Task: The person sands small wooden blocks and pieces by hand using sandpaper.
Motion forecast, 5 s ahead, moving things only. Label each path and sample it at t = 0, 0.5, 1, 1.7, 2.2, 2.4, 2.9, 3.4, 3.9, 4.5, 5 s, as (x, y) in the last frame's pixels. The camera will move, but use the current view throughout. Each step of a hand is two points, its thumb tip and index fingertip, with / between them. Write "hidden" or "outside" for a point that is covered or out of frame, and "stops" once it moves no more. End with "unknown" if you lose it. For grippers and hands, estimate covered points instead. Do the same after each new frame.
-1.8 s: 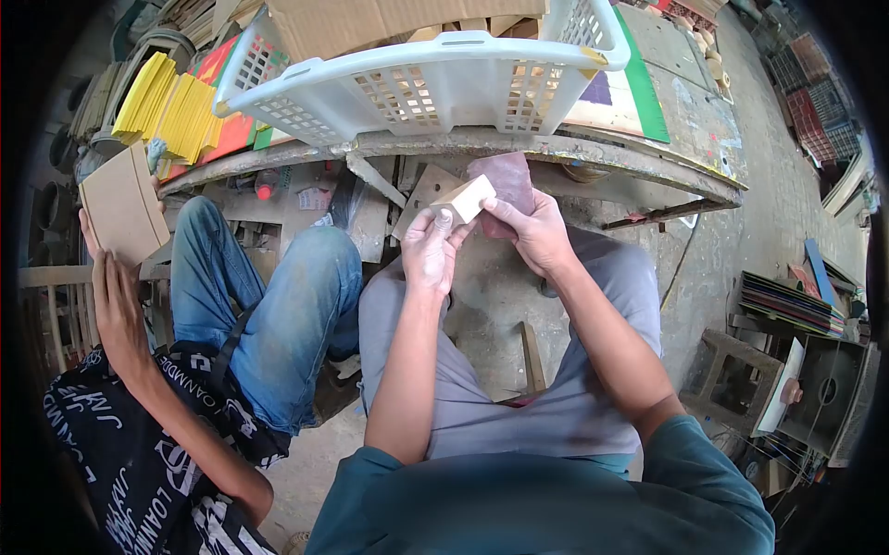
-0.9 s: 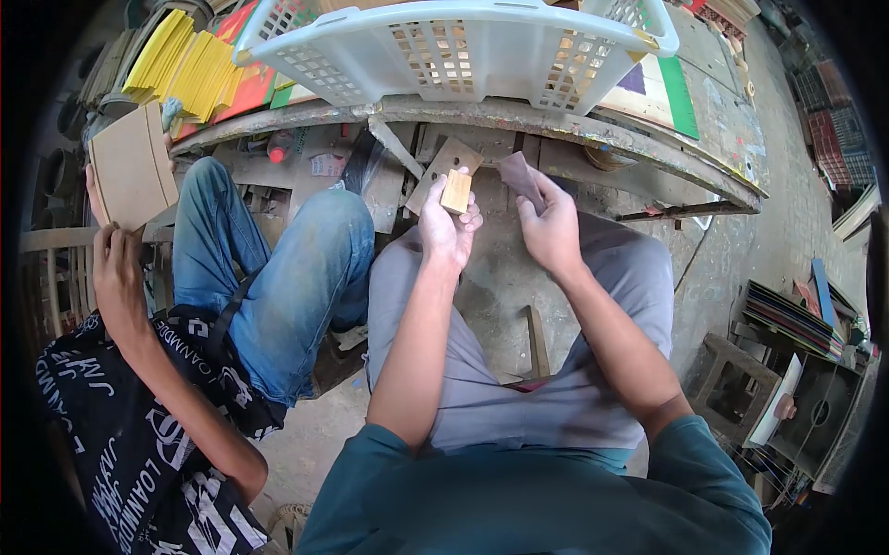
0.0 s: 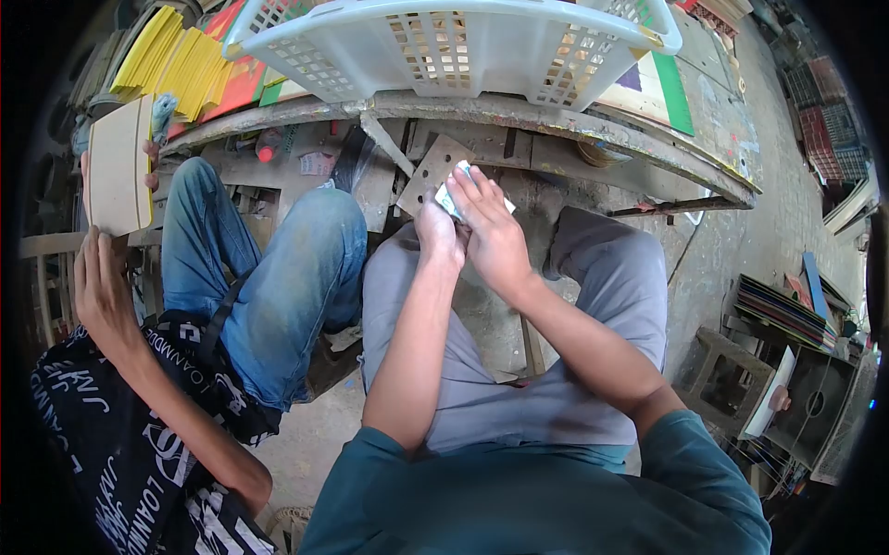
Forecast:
triangular wooden block: (455, 195) (458, 195) (463, 194) (470, 190) (456, 202) (451, 189) (459, 206) (465, 212) (451, 198) (461, 194) (479, 189)
sandpaper sheet: (465, 194) (473, 181) (472, 198) (483, 181) (466, 186) (457, 217) (470, 187) (464, 184) (485, 184) (531, 175) (490, 186)
left hand: (431, 180)/(456, 181) (433, 180)/(441, 184) (442, 175)/(463, 174) (451, 182)/(466, 191) (444, 185)/(459, 193) (430, 180)/(447, 183) (447, 187)/(473, 184) (454, 186)/(478, 185) (446, 181)/(470, 189) (449, 183)/(472, 187) (463, 184)/(480, 187)
right hand: (478, 221)/(455, 181) (489, 211)/(476, 170) (488, 222)/(470, 182) (470, 201)/(490, 170) (446, 235)/(475, 180) (435, 278)/(466, 213) (441, 235)/(479, 180) (453, 229)/(473, 177) (513, 198)/(500, 181) (531, 184)/(530, 172) (479, 199)/(492, 176)

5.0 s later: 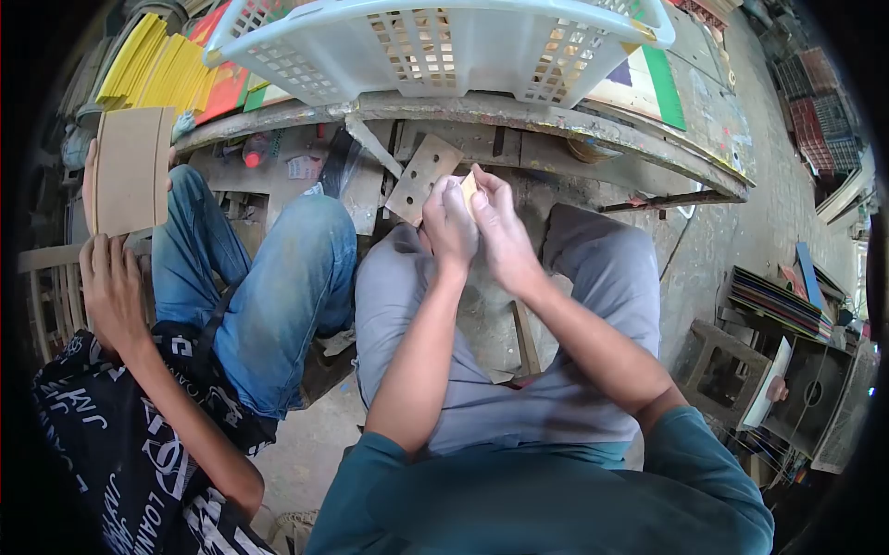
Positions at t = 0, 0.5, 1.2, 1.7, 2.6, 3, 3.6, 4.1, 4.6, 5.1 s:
triangular wooden block: (468, 190) (437, 194) (446, 200) (446, 193) (448, 192) (449, 175) (456, 178) (452, 184) (448, 191) (438, 190)
sandpaper sheet: (479, 187) (455, 197) (471, 196) (464, 198) (460, 189) (453, 232) (457, 234) (457, 206) (464, 201) (460, 240)
left hand: (451, 186)/(469, 188) (424, 184)/(443, 185) (440, 190)/(457, 195) (425, 177)/(459, 175) (430, 178)/(452, 178) (420, 177)/(440, 176) (421, 185)/(439, 176) (430, 184)/(454, 165) (438, 178)/(457, 173) (422, 185)/(440, 177)
right hand: (468, 201)/(481, 177) (450, 235)/(449, 196) (440, 246)/(463, 194) (437, 222)/(462, 172) (441, 217)/(467, 167) (419, 285)/(446, 217) (426, 274)/(449, 211) (435, 233)/(465, 179) (443, 227)/(473, 171) (436, 265)/(458, 204)

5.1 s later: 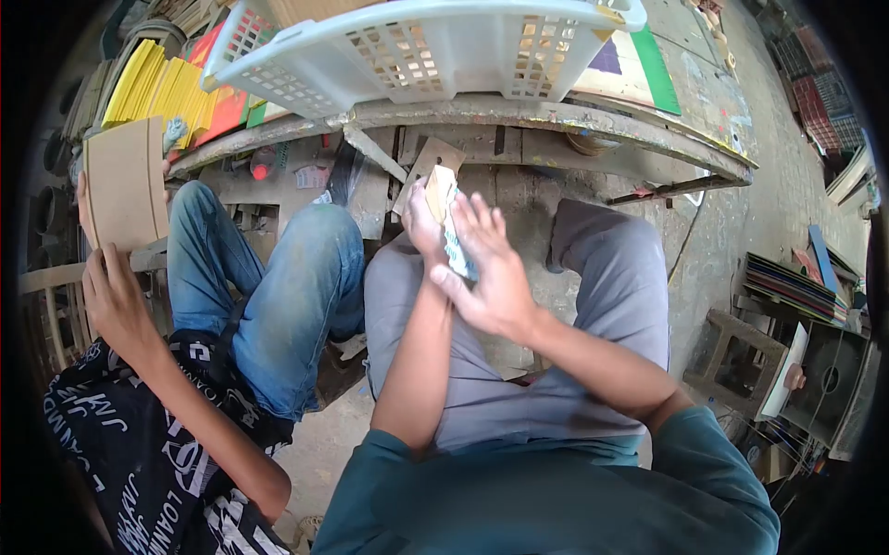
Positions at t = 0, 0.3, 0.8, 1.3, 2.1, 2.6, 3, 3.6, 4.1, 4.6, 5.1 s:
triangular wooden block: (438, 191) (436, 190) (436, 195) (444, 194) (450, 192) (443, 192) (437, 192) (452, 207) (434, 211) (470, 227) (473, 258)
sandpaper sheet: (457, 239) (455, 242) (453, 213) (465, 198) (447, 255) (443, 221) (443, 250) (463, 207) (439, 254) (487, 234) (484, 289)
left hand: (421, 188)/(438, 179) (415, 186)/(435, 186) (416, 190)/(440, 175) (427, 184)/(458, 174) (429, 192)/(449, 189) (429, 194)/(447, 184) (419, 189)/(438, 191) (424, 198)/(447, 199) (416, 206)/(431, 203) (447, 228)/(457, 224) (453, 261)/(468, 257)
right hand: (435, 264)/(454, 205) (431, 278)/(454, 212) (430, 245)/(456, 191) (445, 222)/(470, 178) (429, 280)/(450, 213) (434, 261)/(444, 194) (419, 299)/(446, 204) (441, 248)/(464, 182) (434, 279)/(438, 220) (481, 258)/(477, 249) (503, 280)/(485, 259)

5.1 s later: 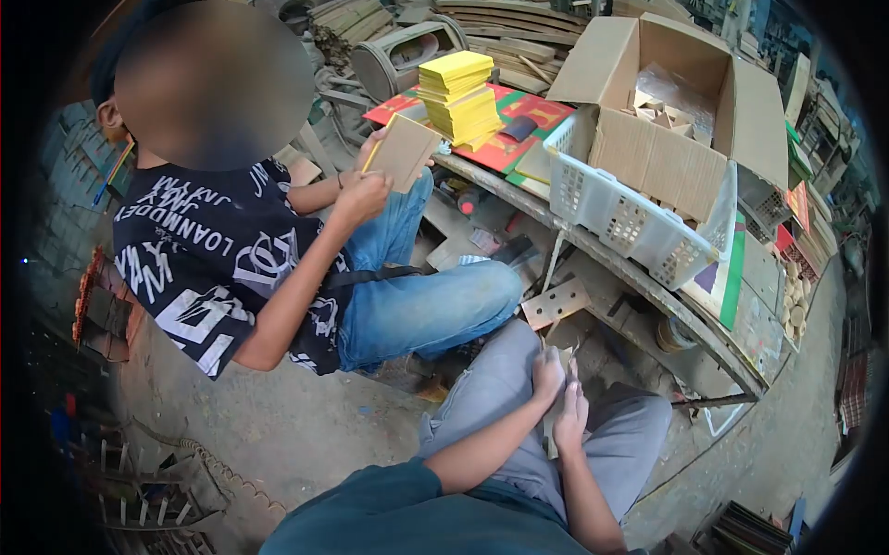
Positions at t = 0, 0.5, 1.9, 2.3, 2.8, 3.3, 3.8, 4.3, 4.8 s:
triangular wooden block: (565, 359) (579, 371) (584, 387) (584, 384) (563, 339) (588, 325) (599, 342) stops
sandpaper sheet: (574, 369) (589, 360) (594, 370) (596, 367) (577, 382) (631, 359) (633, 353) (620, 351) (632, 355)
left hand: (555, 351)/(561, 358) (566, 352)/(570, 357) (578, 367)/(577, 370) (576, 363)/(576, 368) (553, 328)/(556, 332) (588, 322)/(592, 318) (602, 338)/(605, 339) (598, 335)/(602, 331) (604, 338)/(608, 336)
right hand: (592, 366)/(584, 354) (590, 373)/(580, 361) (602, 385)/(584, 377) (604, 383)/(587, 372) (589, 385)/(572, 376) (629, 367)/(632, 355) (624, 375)/(635, 339) (615, 379)/(623, 342) (624, 371)/(636, 341)

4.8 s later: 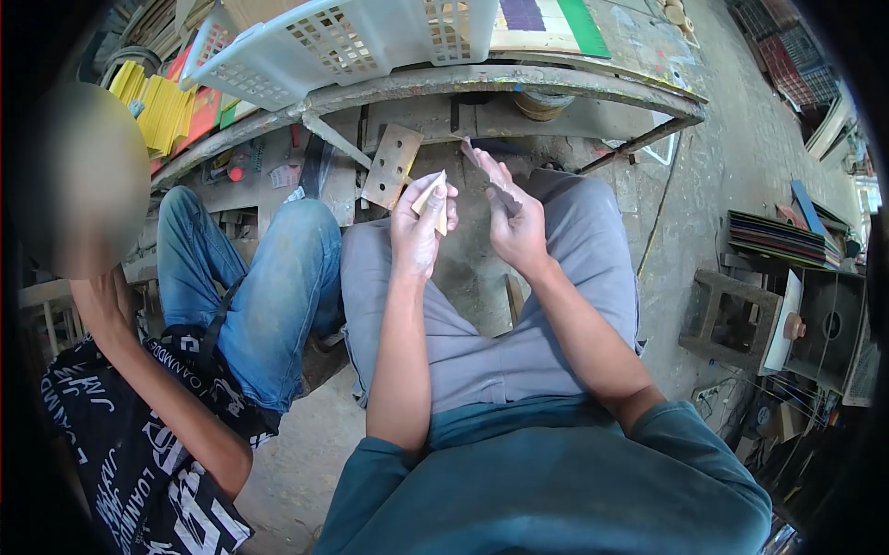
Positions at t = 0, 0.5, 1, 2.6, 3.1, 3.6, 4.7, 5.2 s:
triangular wooden block: (433, 200) (429, 214) (436, 206) (434, 221) (439, 215) (441, 230) (430, 212) (429, 214)
sandpaper sheet: (489, 176) (442, 186) (472, 178) (445, 221) (459, 215) (448, 216) (451, 228) (451, 230)
left hand: (437, 186)/(444, 175) (449, 201)/(449, 193) (436, 192)/(442, 176) (417, 193)/(439, 195) (505, 108)/(511, 109) (421, 195)/(434, 190) (413, 202)/(441, 201) (414, 201)/(436, 202)
right hand: (497, 199)/(479, 159) (489, 217)/(449, 187) (501, 206)/(472, 171) (456, 241)/(437, 201) (466, 246)/(455, 203) (463, 249)/(450, 210) (460, 248)/(442, 215) (468, 258)/(438, 221)

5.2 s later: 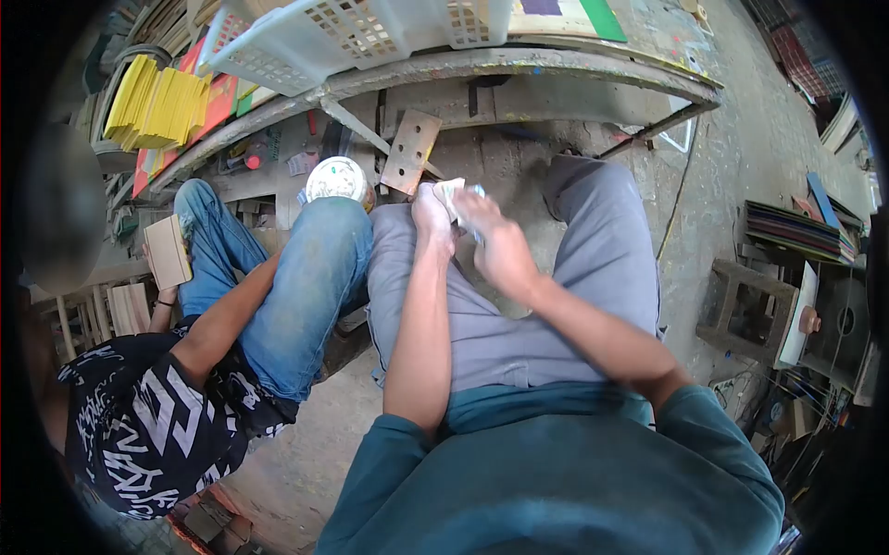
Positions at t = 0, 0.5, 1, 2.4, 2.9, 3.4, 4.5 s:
sandpaper sheet: (471, 208) (491, 160) (487, 154) (464, 206) (469, 182) (463, 174) (459, 176)
left hand: (434, 182)/(455, 183) (434, 175)/(460, 177) (425, 172)/(455, 160) (437, 174)/(466, 171) stops
right hand: (488, 236)/(458, 199) (506, 188)/(485, 150) (502, 182)/(480, 142) (486, 224)/(455, 188) (477, 206)/(463, 169) (482, 210)/(453, 168) (475, 210)/(453, 167)

